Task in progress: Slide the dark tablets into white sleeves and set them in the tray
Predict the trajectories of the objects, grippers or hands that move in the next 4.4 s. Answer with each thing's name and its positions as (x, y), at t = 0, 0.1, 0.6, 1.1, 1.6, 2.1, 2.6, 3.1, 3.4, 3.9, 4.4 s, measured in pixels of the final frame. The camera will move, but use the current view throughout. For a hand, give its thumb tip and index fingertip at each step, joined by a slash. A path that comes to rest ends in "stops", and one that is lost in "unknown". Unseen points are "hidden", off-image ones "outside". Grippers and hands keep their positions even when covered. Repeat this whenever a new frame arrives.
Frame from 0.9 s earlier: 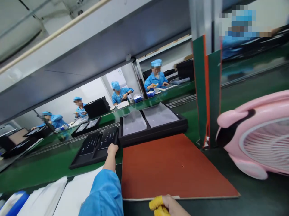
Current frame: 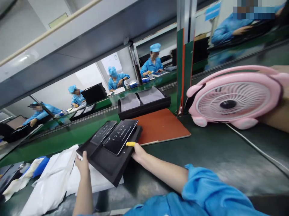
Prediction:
black two-compartment tray: (109, 151) (116, 150) (160, 147) (159, 148) (155, 143) (159, 140) stops
dark tablet: (121, 136) (127, 135) (169, 127) (171, 127) (167, 124) (167, 123) (167, 123) (167, 123) (167, 128) (168, 123) (169, 120)
dark tablet: (103, 133) (107, 133) (133, 134) (137, 134) (135, 131) (133, 128) stops
translucent white sleeve: (93, 177) (93, 177) (93, 177) (93, 177) (93, 177) (93, 177) (100, 157) (129, 155) (135, 159) (134, 157) (137, 156)
left hand: (89, 151)/(90, 151) (83, 150)/(86, 149) (121, 166)/(116, 167) (114, 152)/(111, 153) (113, 151)/(111, 152) (113, 152)/(110, 153) (101, 148)/(102, 152) (147, 151)/(148, 152) (150, 154)/(152, 157) (150, 151)/(148, 156) (137, 144)/(139, 150)

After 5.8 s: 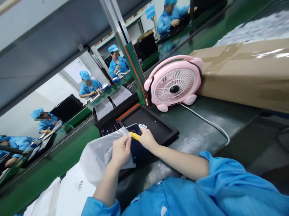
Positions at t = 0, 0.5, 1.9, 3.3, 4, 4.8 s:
dark tablet: (131, 147) (125, 146) (119, 134) (147, 127) (149, 133) (149, 133)
dark tablet: (110, 129) (110, 129) (110, 129) (110, 129) (101, 144) (68, 153)
translucent white sleeve: (106, 156) (120, 149) (118, 136) (146, 127) (148, 134) (148, 134)
translucent white sleeve: (78, 189) (78, 189) (78, 189) (78, 189) (78, 189) (73, 195)
left hand: (127, 136)/(124, 145) (118, 143)/(113, 133) (104, 140)/(103, 139) (95, 154)/(98, 154) (101, 168)/(99, 168) (92, 168)/(95, 169)
right hand: (128, 135)/(134, 136) (122, 138)/(129, 139) (129, 123)/(126, 119) (135, 105)/(136, 104) (113, 126)/(113, 122) (96, 137)/(100, 128)

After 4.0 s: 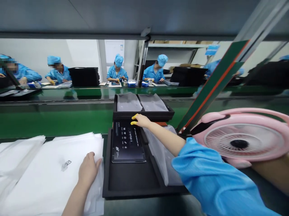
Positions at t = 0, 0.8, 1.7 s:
dark tablet: (128, 141) (143, 147) outside
translucent white sleeve: (61, 171) (62, 173) (111, 176)
left hand: (98, 158)/(95, 156) (88, 151)/(90, 155) (132, 168)/(126, 164)
right hand: (131, 123)/(132, 119) (124, 128)/(130, 120) (207, 148)/(201, 143)

